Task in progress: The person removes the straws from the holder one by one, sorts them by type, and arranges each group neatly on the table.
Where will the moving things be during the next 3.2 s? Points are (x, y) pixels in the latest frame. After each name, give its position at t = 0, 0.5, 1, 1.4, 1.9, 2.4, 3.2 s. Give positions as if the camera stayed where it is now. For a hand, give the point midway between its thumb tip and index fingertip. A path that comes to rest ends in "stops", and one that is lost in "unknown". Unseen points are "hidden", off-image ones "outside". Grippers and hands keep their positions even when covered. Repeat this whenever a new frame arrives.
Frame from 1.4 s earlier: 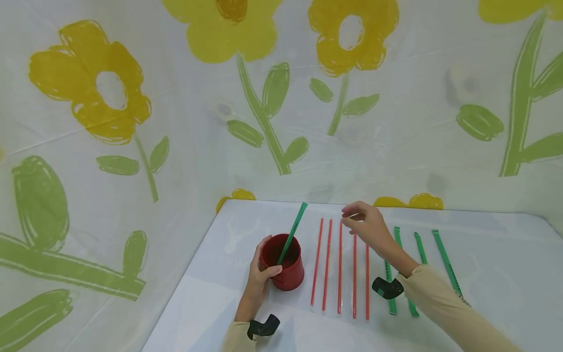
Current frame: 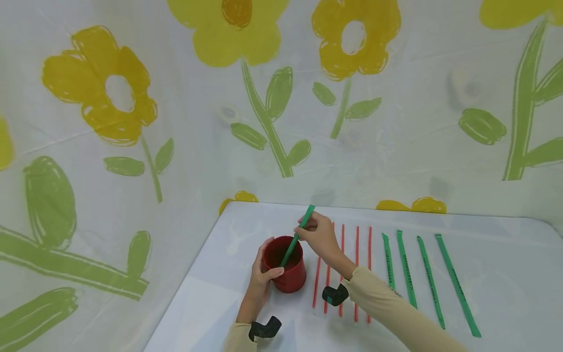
green wrapped straw: (296, 239) (313, 222) (364, 211) (397, 222) (423, 232) (456, 251) (476, 282)
right hand: (295, 227) (317, 203) (372, 192) (407, 197) (430, 205) (457, 219) (466, 247)

